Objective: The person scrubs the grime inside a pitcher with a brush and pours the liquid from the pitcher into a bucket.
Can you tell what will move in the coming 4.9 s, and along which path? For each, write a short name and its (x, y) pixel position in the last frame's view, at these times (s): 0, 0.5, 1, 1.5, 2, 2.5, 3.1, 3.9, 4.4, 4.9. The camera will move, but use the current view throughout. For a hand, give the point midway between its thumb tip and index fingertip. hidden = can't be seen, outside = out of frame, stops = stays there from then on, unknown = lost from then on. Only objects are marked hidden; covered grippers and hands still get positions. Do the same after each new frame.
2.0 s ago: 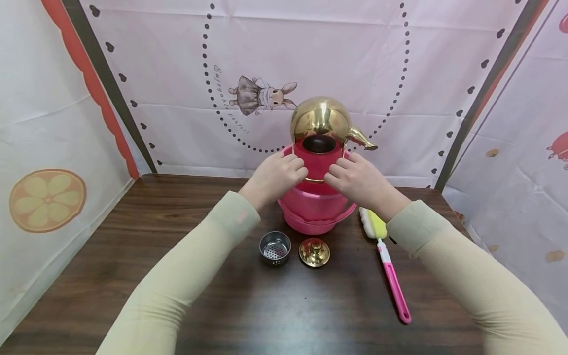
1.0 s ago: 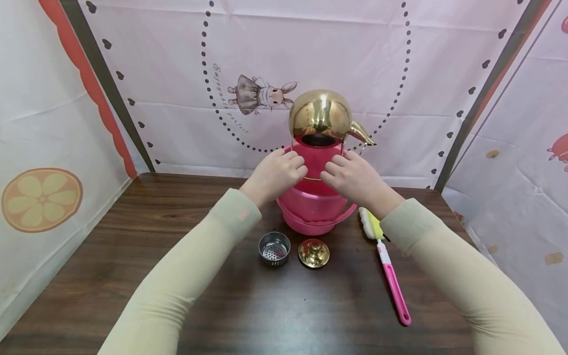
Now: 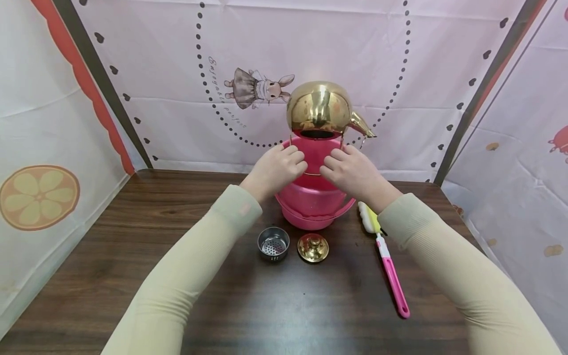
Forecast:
gold metal teapot: (319, 110) (320, 109) (321, 108) (320, 109) (320, 108) (322, 106) (323, 108) (319, 110) (315, 122) (316, 138)

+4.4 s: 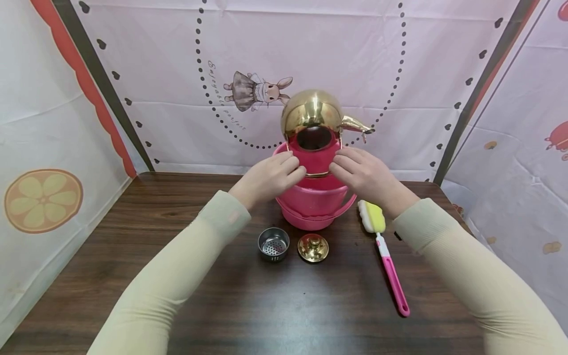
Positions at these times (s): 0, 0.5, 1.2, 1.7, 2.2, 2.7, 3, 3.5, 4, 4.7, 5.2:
gold metal teapot: (312, 122) (313, 138) (314, 157) (313, 166) (313, 166) (311, 160) (310, 155) (307, 150) (297, 147) (276, 151) (266, 154)
left hand: (287, 168) (284, 163) (290, 162) (289, 161) (288, 149) (286, 136) (286, 127) (281, 115) (271, 104) (246, 103) (235, 103)
right hand: (320, 166) (319, 166) (318, 166) (316, 166) (317, 156) (317, 142) (316, 134) (314, 122) (304, 115) (281, 114) (269, 116)

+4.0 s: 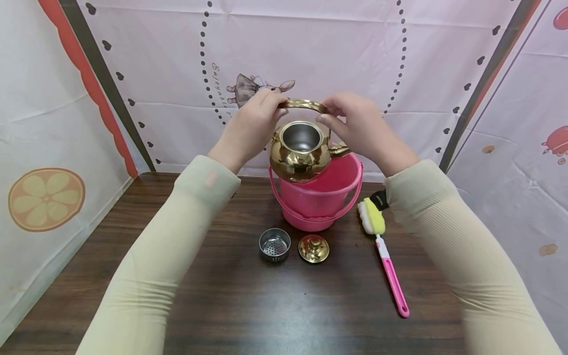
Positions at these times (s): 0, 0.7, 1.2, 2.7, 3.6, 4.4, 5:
gold metal teapot: (301, 149) (280, 153) (270, 155) (240, 169) (224, 186) (216, 201) (218, 205)
left hand: (275, 106) (251, 105) (240, 105) (205, 115) (188, 139) (182, 159) (184, 166)
right hand: (308, 117) (285, 116) (273, 118) (236, 130) (218, 151) (211, 170) (211, 177)

